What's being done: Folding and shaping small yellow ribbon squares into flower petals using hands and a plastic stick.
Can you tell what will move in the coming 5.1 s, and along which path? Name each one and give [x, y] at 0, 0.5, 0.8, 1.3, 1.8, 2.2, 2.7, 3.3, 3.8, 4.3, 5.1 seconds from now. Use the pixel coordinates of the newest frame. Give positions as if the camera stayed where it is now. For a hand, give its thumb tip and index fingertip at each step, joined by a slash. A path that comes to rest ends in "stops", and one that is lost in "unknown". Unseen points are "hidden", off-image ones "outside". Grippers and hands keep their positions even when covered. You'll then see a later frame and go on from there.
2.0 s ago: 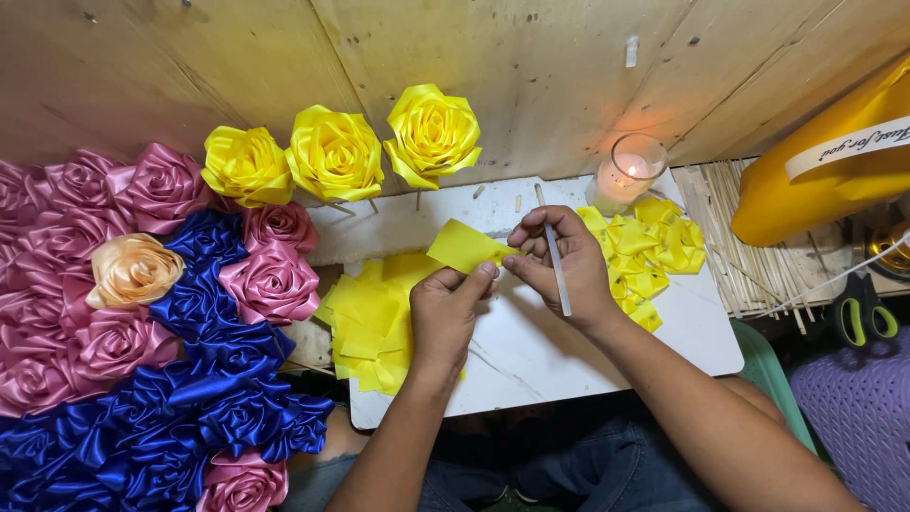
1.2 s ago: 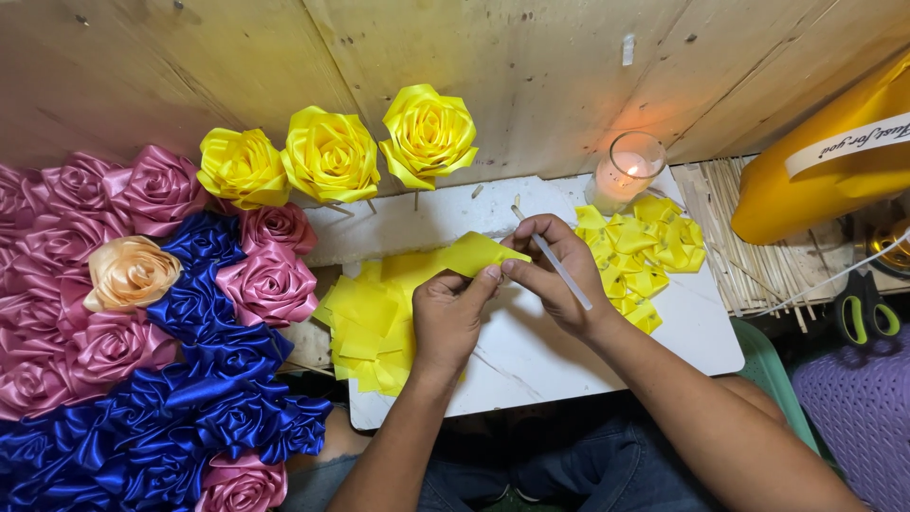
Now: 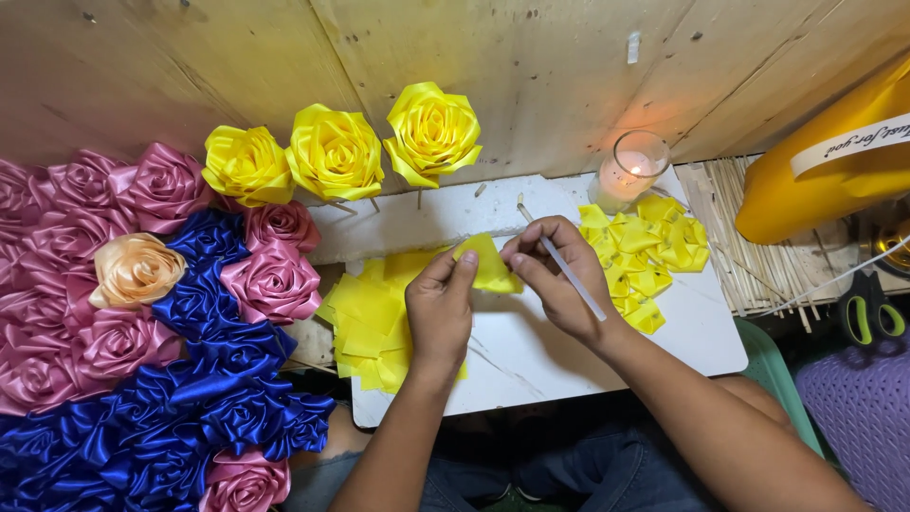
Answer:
yellow ribbon square: [488, 266] [499, 288] [497, 291] [498, 294] [503, 292] [501, 294] [499, 298] [502, 297] stops
translucent plastic glue stick: [562, 263] [580, 261] [571, 263] [565, 260] [599, 233] [577, 260] [570, 278] [564, 258] stops
left hand: [469, 255]/[477, 243] [491, 268]/[488, 253] [487, 266]/[488, 252] [491, 269]/[487, 250] [492, 269]/[491, 253] [490, 272]/[493, 252] [499, 267]/[504, 266] [508, 276]/[509, 265] [492, 264]/[500, 269] [499, 275]/[501, 270] [494, 267]/[500, 262]
right hand: [516, 258]/[525, 239] [520, 255]/[524, 242] [518, 256]/[514, 252] [512, 255]/[512, 253] [550, 230]/[540, 215] [524, 268]/[519, 253] [522, 270]/[511, 269] [510, 273]/[512, 247] stops

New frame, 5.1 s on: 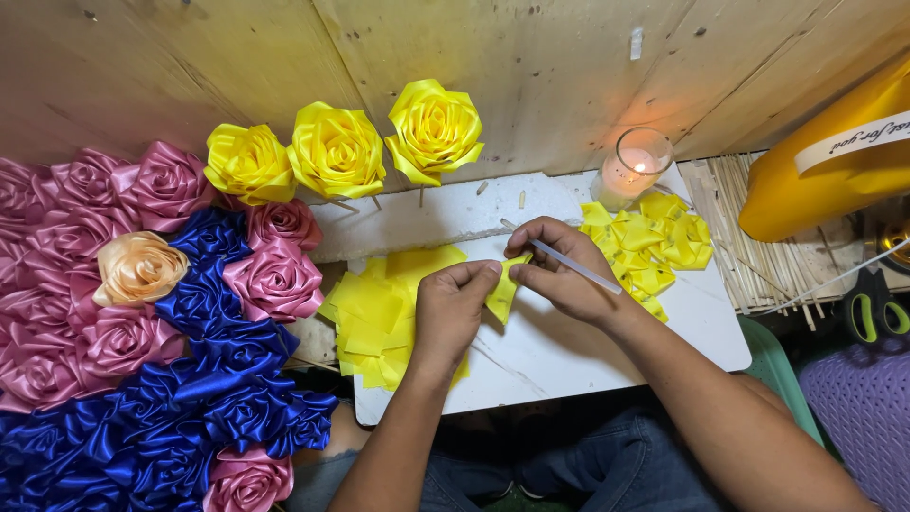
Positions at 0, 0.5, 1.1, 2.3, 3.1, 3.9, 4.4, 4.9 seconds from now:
yellow ribbon square: [505, 289] [514, 289] [514, 269] [509, 261] [490, 251] [483, 248] stops
translucent plastic glue stick: [562, 257] [562, 259] [752, 174] [729, 139] [602, 230] [565, 267] [568, 273] [600, 254]
left hand: [496, 265]/[501, 260] [498, 267]/[502, 261] [515, 280]/[499, 250] [517, 277]/[504, 247] [493, 265]/[481, 239] [487, 264]/[472, 235] stops
right hand: [514, 274]/[511, 243] [520, 275]/[528, 231] [696, 147]/[693, 144] [685, 138]/[682, 148] [540, 253]/[549, 236] [520, 268]/[515, 265] [527, 275]/[517, 272] [553, 253]/[545, 254]

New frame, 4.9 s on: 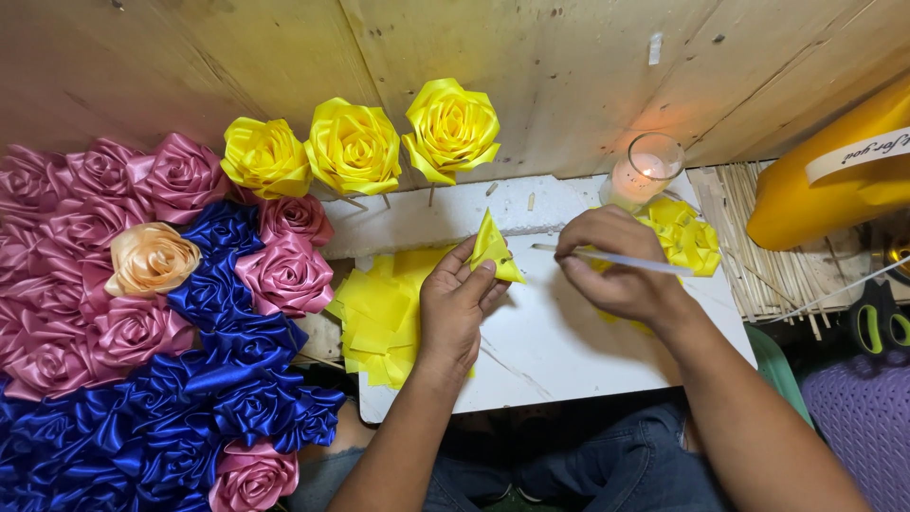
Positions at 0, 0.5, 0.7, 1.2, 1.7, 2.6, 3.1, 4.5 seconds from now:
yellow ribbon square: [492, 247] [490, 246] [493, 245] [490, 244] [492, 244] [498, 249] [505, 253] [510, 253]
translucent plastic glue stick: [613, 257] [569, 298] [565, 300] [575, 278] [578, 257] [575, 247] [577, 257] [577, 254]
left hand: [491, 262]/[481, 237] [491, 263]/[484, 236] [493, 264]/[485, 234] [505, 267]/[478, 228] [510, 270]/[483, 231] [516, 279]/[485, 227] [522, 283]/[485, 228] [523, 285]/[492, 232]
right hand: [566, 255]/[557, 256] [529, 274]/[519, 290] [524, 277]/[516, 291] [522, 269]/[525, 270] [519, 271]/[541, 239] [518, 276]/[534, 227] [517, 273]/[535, 239] [527, 261]/[544, 231]

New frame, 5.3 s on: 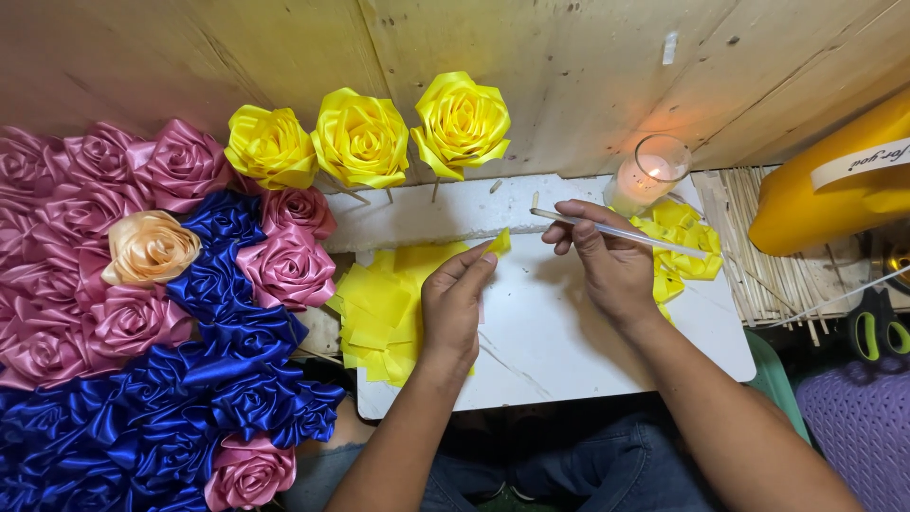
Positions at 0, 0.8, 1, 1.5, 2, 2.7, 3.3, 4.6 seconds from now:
yellow ribbon square: [498, 246] [504, 256] [504, 257] [503, 261] [505, 264] [519, 273] [521, 285] [531, 291]
translucent plastic glue stick: [619, 233] [589, 276] [582, 277] [579, 280] [585, 261] [600, 247] [598, 250] [593, 254]
left hand: [492, 254]/[492, 242] [498, 257]/[495, 245] [503, 257]/[499, 246] [495, 257]/[499, 245] [496, 256]/[504, 248] [513, 266]/[522, 259] [513, 268]/[513, 252] [526, 272]/[524, 258]
right hand: [581, 220]/[561, 207] [526, 264]/[530, 258] [525, 265]/[524, 259] [526, 265]/[521, 261] [532, 256]/[534, 253] [540, 251]/[544, 217] [535, 262]/[544, 227] [533, 266]/[539, 232]

